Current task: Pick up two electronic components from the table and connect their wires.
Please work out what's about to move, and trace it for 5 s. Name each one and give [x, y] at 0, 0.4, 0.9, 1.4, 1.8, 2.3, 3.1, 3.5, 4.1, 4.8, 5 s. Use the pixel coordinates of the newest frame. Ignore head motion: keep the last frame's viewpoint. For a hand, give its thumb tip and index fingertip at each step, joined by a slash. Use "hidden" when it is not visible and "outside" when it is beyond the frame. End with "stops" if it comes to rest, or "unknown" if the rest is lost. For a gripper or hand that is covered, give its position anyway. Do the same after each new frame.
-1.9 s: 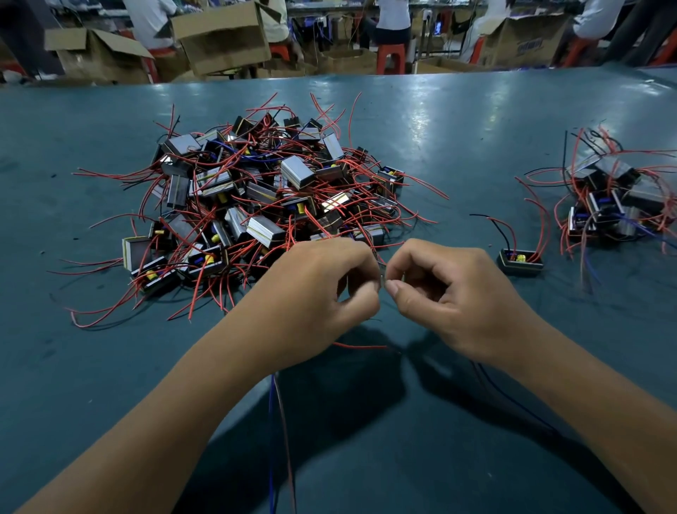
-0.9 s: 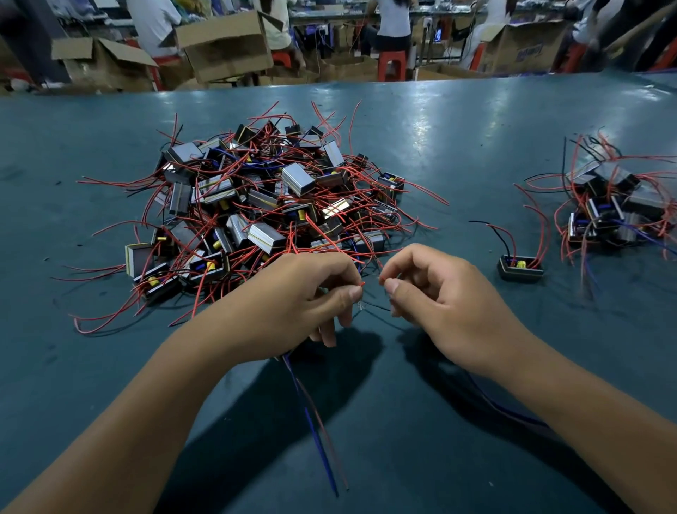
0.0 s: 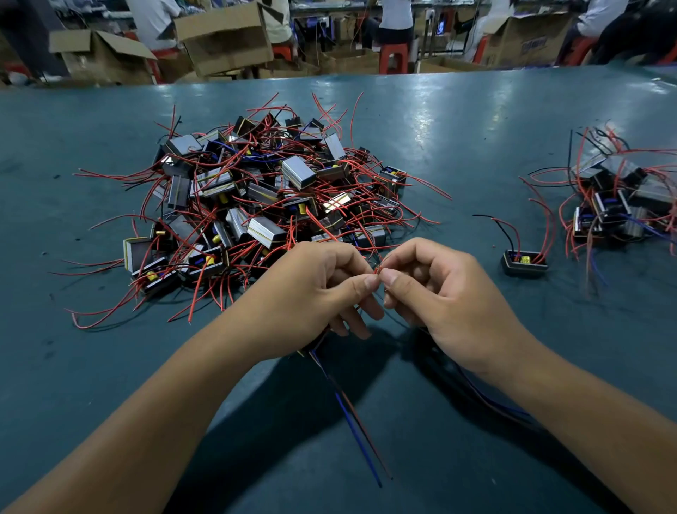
small black electronic module with wires: [311, 344] [312, 345] [316, 347] [318, 339] [317, 353] [321, 344] [322, 349] [327, 349] [324, 354] [326, 352] [331, 347]
left hand: [374, 278]/[369, 292] [374, 280]/[366, 290] [381, 288]/[372, 293] [380, 268]/[373, 279] [381, 264]/[374, 282] [378, 277]/[377, 271] [388, 289]/[382, 274] [377, 263]/[373, 285] [380, 275]/[376, 265] [377, 278]/[376, 297] [370, 268]/[377, 261]
right hand: [380, 272]/[379, 278] [379, 270]/[380, 275] [378, 272]/[382, 281] [375, 277]/[380, 284] [383, 274]/[387, 285] [386, 278]/[391, 287] [387, 269]/[390, 280] [387, 275]/[389, 282] [389, 272]/[392, 282] [385, 284]/[394, 292] [394, 273]/[400, 282]

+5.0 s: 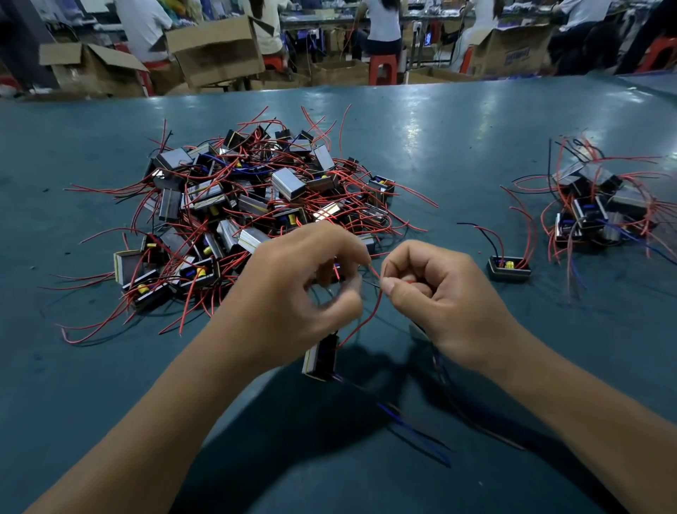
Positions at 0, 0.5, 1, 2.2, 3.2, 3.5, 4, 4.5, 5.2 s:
small black electronic module with wires: [320, 357] [323, 369] [318, 377] [324, 368] [343, 395] [343, 395] [352, 401] [360, 392] [358, 397]
small black electronic module with wires: [421, 333] [422, 333] hidden hidden hidden [432, 335] [455, 369] [442, 327] [442, 341]
left hand: [357, 278]/[364, 271] [369, 278]/[366, 288] [376, 294]/[369, 308] [379, 300]/[379, 313] [379, 302]/[381, 306] [373, 298]/[375, 311] [382, 287]/[376, 300] [366, 282]/[367, 292] [379, 291]/[381, 296]
right hand: [381, 282]/[386, 291] [380, 282]/[384, 291] [379, 298]/[385, 302] [386, 300]/[394, 308] [399, 299]/[400, 307] [391, 297]/[402, 306] [403, 300]/[405, 305] [401, 286]/[409, 296] [401, 294]/[404, 307]

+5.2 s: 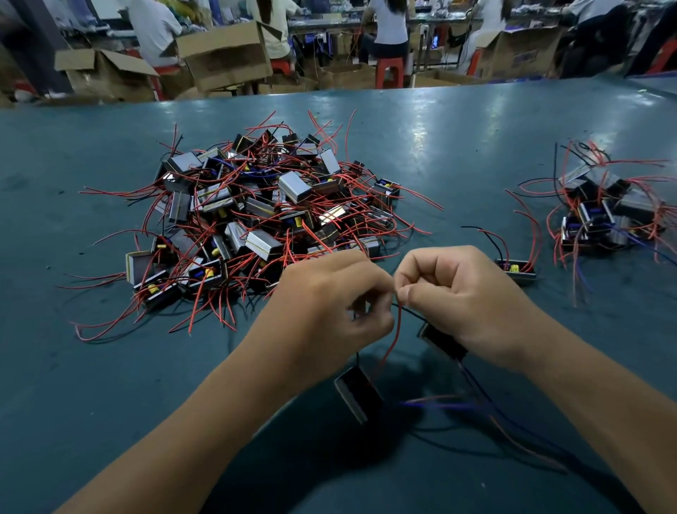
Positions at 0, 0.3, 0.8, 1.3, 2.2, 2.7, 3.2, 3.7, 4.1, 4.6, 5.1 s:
small black electronic module with wires: [360, 394] [354, 396] [359, 390] [360, 387] [358, 388] [354, 395] [358, 396] [351, 386] [378, 386] [396, 382] [420, 376]
small black electronic module with wires: [442, 341] [442, 342] [443, 344] [435, 340] [435, 339] [434, 354] [437, 352] [423, 344] [418, 344] [419, 345] [409, 342]
left hand: [381, 292]/[383, 297] [385, 311]/[389, 320] [389, 288]/[381, 289] [388, 302]/[380, 275] [370, 297]/[389, 268] [378, 292]/[383, 280] [382, 298]/[380, 300] [377, 271]/[369, 281] [379, 267]/[369, 286] [381, 271]/[372, 290] [367, 279]/[364, 310]
right hand: [402, 295]/[405, 307] [394, 309]/[400, 315] [394, 289]/[399, 304] [395, 272]/[388, 291] [386, 293]/[388, 299] [386, 314]/[396, 326] [391, 317]/[397, 325] [382, 292]/[380, 310] [377, 288]/[376, 296] [380, 287]/[379, 295] [369, 290]/[376, 298]

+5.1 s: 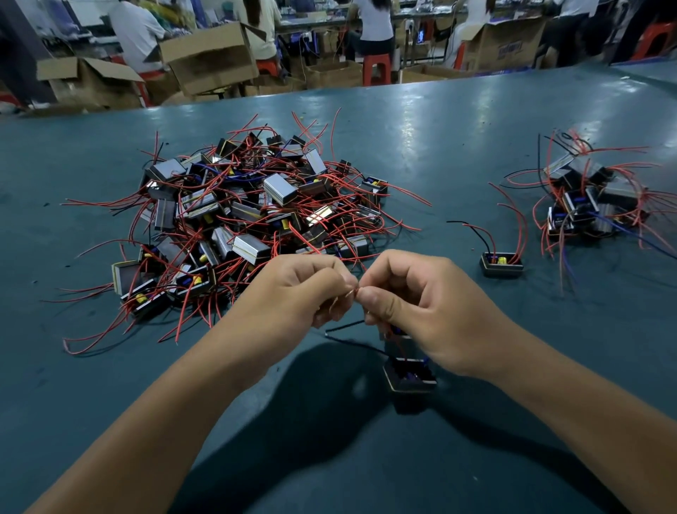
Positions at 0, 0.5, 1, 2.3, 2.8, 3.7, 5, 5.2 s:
small black electronic module with wires: [408, 375] [405, 374] [405, 368] [408, 352] [412, 352] [405, 362] stops
small black electronic module with wires: [397, 341] [402, 333] [398, 331] [411, 309] [404, 318] [402, 330] stops
left hand: [353, 280]/[350, 312] [349, 280]/[358, 264] [359, 285]/[353, 284] [362, 293]/[357, 294] [346, 281]/[355, 265] [358, 275]/[355, 268] [368, 292]/[359, 301] [358, 270]/[356, 283]
right hand: [355, 291]/[363, 299] [371, 284]/[370, 292] [362, 283]/[367, 295] [367, 282]/[369, 287] [372, 275]/[375, 282] [369, 277]/[369, 286] stops

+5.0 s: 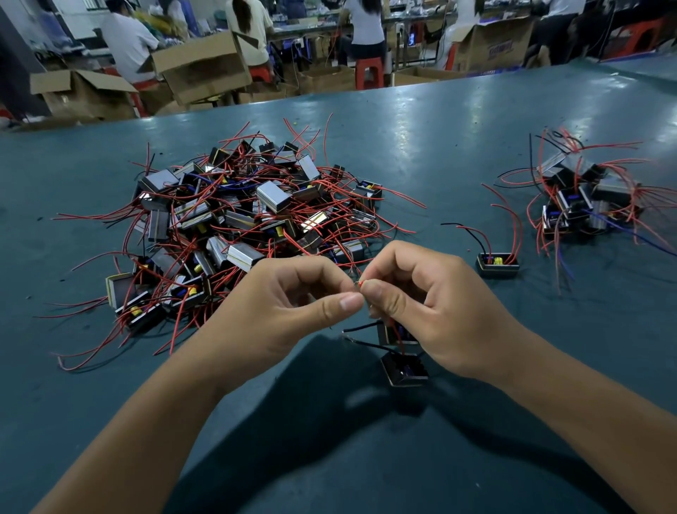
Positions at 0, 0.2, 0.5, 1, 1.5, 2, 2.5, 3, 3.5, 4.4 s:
small black electronic module with wires: [404, 369] [404, 366] [403, 364] [400, 363] [359, 356] [328, 353] [304, 358] [308, 357] [306, 356] [317, 352]
small black electronic module with wires: [398, 334] [397, 330] [400, 322] [426, 340] [405, 352] [385, 369] [392, 365] [386, 364] [389, 358] [394, 352]
left hand: [362, 298]/[355, 307] [352, 276]/[350, 290] [358, 279]/[352, 302] [408, 335]/[355, 346] [366, 341]/[365, 336] [331, 319]/[350, 318] [338, 295]/[335, 303] [360, 313]/[364, 284] [347, 289]/[345, 295] [359, 304]/[349, 294]
right hand: [363, 284]/[363, 294] [362, 284]/[365, 292] [361, 290]/[364, 294] [396, 257]/[396, 266] [398, 254]/[391, 280] [372, 296]/[365, 309] [372, 290]/[372, 306] [354, 310]/[358, 325] [357, 303]/[355, 308] [366, 294]/[377, 278]

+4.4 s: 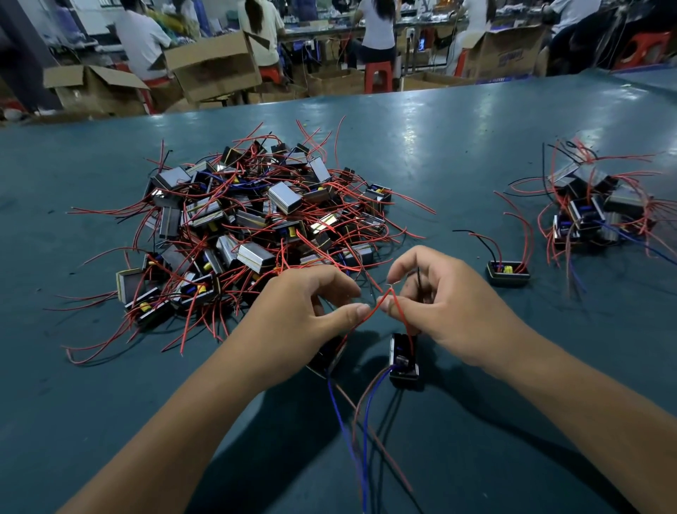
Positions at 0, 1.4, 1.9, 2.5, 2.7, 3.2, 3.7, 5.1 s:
small black electronic module with wires: [327, 356] [312, 356] [308, 353] [313, 348] [319, 350] [327, 349] [333, 350] [342, 361]
small black electronic module with wires: [404, 358] [412, 366] [413, 362] [392, 369] [398, 370] [402, 358] [402, 356] [406, 349]
left hand: [370, 309]/[360, 299] [363, 312]/[359, 324] [355, 308]/[351, 318] [341, 286]/[334, 302] [351, 286]/[343, 301] [359, 286]/[351, 302] [365, 295]/[360, 308] [362, 304]/[354, 302]
right hand: [377, 300]/[389, 284] [375, 314]/[385, 315] [377, 306]/[387, 310] [377, 297]/[370, 287] [373, 291]/[370, 292] [369, 284]/[368, 288] [368, 283]/[367, 289] [365, 314]/[370, 318]

